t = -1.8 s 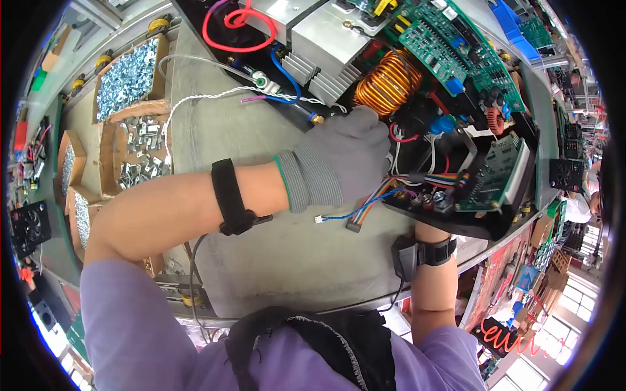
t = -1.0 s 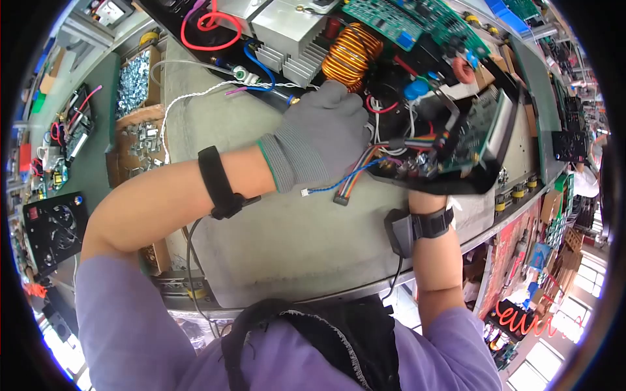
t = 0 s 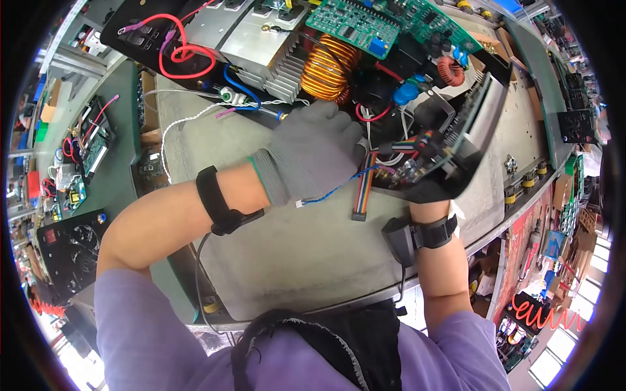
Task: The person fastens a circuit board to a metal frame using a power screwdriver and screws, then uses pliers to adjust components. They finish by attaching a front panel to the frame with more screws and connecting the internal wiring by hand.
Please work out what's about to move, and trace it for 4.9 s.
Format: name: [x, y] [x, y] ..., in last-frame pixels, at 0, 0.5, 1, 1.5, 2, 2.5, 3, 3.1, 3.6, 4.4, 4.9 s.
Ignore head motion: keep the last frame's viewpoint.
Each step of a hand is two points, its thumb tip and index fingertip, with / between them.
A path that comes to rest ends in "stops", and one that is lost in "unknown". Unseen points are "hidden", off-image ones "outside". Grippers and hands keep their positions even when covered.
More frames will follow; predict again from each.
black metal chassis with circuit boards: [321, 66] [328, 65] [318, 67] [306, 57] [322, 96] [324, 86] [322, 87] [325, 93] [322, 77] [344, 86] [336, 90]
left hand: [343, 157]/[339, 150] [356, 176]/[356, 151] [104, 50]/[125, 21] [169, 62]/[180, 54] [85, 126]/[89, 103] [296, 4]/outside [287, 14]/outside [279, 7]/outside [161, 125]/[184, 114] [179, 152]/[191, 160] [212, 255]/[208, 243]
right hand: [457, 141]/[431, 114] [460, 115]/[433, 86] [456, 99]/[434, 77] [374, 184]/[421, 131] [519, 185]/[513, 123] [514, 49]/[459, 43] [500, 35]/[460, 39] [509, 46]/[466, 37] [393, 189]/[407, 166] [485, 86]/[468, 75] [479, 247]/[480, 211]

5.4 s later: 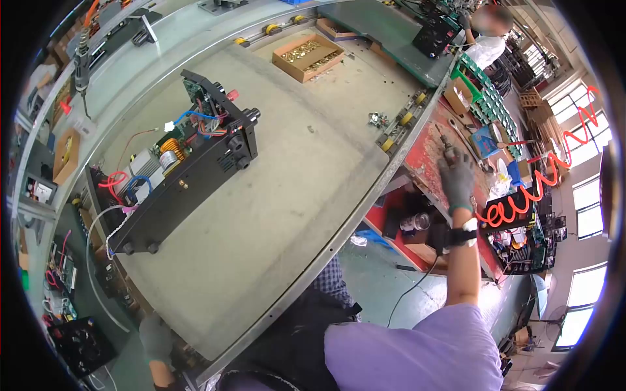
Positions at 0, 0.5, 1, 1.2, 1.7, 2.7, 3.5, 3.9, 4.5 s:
red and silver power screwdriver: [450, 156] [386, 216] [228, 321] [218, 327] [249, 310] [301, 247] [291, 204] [287, 203] [284, 199]
left hand: [163, 324]/[162, 317] [151, 317]/[149, 317] [166, 285]/[179, 286] [169, 280]/[181, 282] [195, 253]/[204, 258] [197, 212]/[222, 219] [222, 109]/[238, 104] [226, 106]/[240, 104] [230, 107]/[239, 105]
right hand: [440, 164]/[453, 151] [440, 164]/[448, 147] [270, 310]/[253, 278] [262, 314]/[246, 283] [283, 303]/[273, 266] [311, 251]/[300, 216] [292, 213]/[305, 209] [291, 214]/[303, 209] [288, 215]/[303, 197]

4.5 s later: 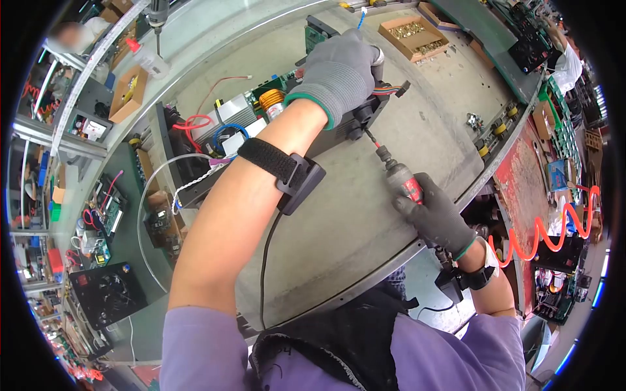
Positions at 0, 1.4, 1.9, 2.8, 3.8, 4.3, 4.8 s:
red and silver power screwdriver: [408, 188] [410, 226] [413, 230] [425, 169] [424, 165] [479, 165] [520, 162]
left hand: [358, 72]/[368, 73] [335, 160]/[346, 179] [361, 154]/[366, 170] [354, 117]/[378, 85] [354, 116]/[376, 85] [293, 129]/[283, 71] [201, 168]/[185, 145]
right hand: [396, 203]/[408, 186] [405, 259]/[410, 218] [413, 266]/[413, 227] [417, 191]/[425, 165] [415, 186]/[426, 162] [471, 186]/[480, 162] [514, 164]/[527, 151]

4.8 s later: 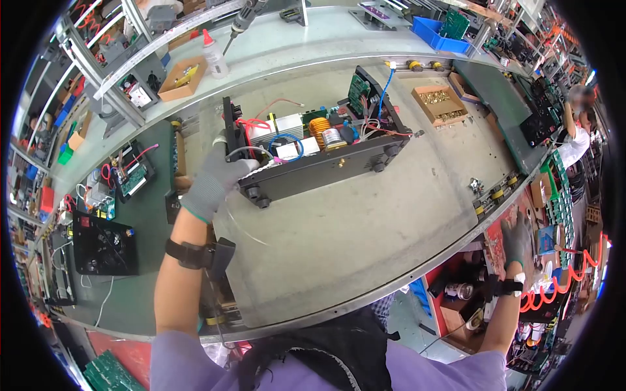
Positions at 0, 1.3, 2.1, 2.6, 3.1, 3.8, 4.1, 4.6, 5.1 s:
black metal chassis with circuit boards: [313, 147] [320, 176] [346, 157] [334, 167] [325, 165] [330, 167] [311, 172] [243, 194] [227, 204]
red and silver power screwdriver: [511, 223] [519, 248] stops
left hand: [252, 163]/[238, 141] [268, 245]/[253, 213] [181, 253]/[173, 225] [355, 255]/[357, 241] [387, 198]/[384, 189] [381, 201]/[378, 191] [373, 205]/[369, 197] [307, 232]/[313, 219] [301, 234]/[301, 227]
right hand: [504, 223]/[518, 213] [416, 171]/[424, 150] [421, 185]/[437, 162] [422, 202]/[421, 187] [416, 208]/[420, 190] [412, 211]/[418, 192] [404, 223]/[408, 202] [394, 256]/[396, 238] [428, 205]/[428, 194]

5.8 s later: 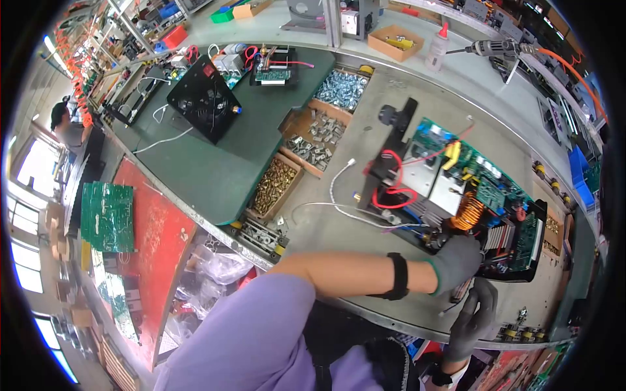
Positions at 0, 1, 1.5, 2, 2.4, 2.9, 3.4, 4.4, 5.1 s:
black metal chassis with circuit boards: [458, 200] [522, 237] [530, 249] [524, 241] [518, 238] [505, 231] [510, 234] [521, 242] [520, 239]
left hand: [466, 263]/[465, 260] [260, 196]/[254, 184] [261, 202]/[252, 185] [271, 201]/[258, 198] [244, 174]/[234, 173] [268, 203]/[251, 194] [268, 200]/[254, 190] [286, 186]/[265, 183] [285, 183]/[264, 179]
right hand: [474, 291]/[479, 281] [489, 293]/[498, 283] [496, 295]/[507, 286] [492, 294]/[501, 284] [509, 296]/[514, 287] [506, 281]/[507, 279] [510, 282]/[512, 277] [524, 279]/[527, 272] [521, 281]/[524, 275]

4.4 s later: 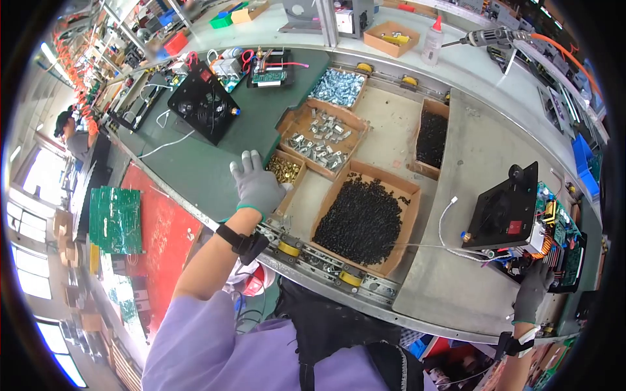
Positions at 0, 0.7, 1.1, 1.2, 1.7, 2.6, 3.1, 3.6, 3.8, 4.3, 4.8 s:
black metal chassis with circuit boards: [528, 235] [526, 231] [527, 231] [527, 229] [529, 234] [527, 235] [514, 223] [514, 223] [514, 223] [468, 199] [466, 199]
green-handled pliers: hidden hidden hidden [300, 174] [436, 285] [485, 299] [477, 284] [494, 327] [503, 319] [499, 294] [481, 289]
left hand: [288, 184]/[267, 182] [286, 182]/[265, 178] [289, 180]/[281, 191] [289, 184]/[286, 196] [412, 291]/[414, 244] [456, 305]/[469, 292] [453, 319]/[467, 303] [483, 316]/[478, 311] [487, 297]/[486, 290] [468, 250]/[492, 232] [467, 252]/[492, 230]
right hand: [532, 273]/[535, 265] [529, 275]/[532, 269] [527, 279]/[531, 269] [527, 280]/[531, 269] [525, 279]/[532, 260] [527, 275]/[528, 273] [448, 321]/[474, 286] [511, 347]/[522, 315] [512, 343]/[518, 316] [488, 313]/[500, 301] [459, 301]/[476, 300]

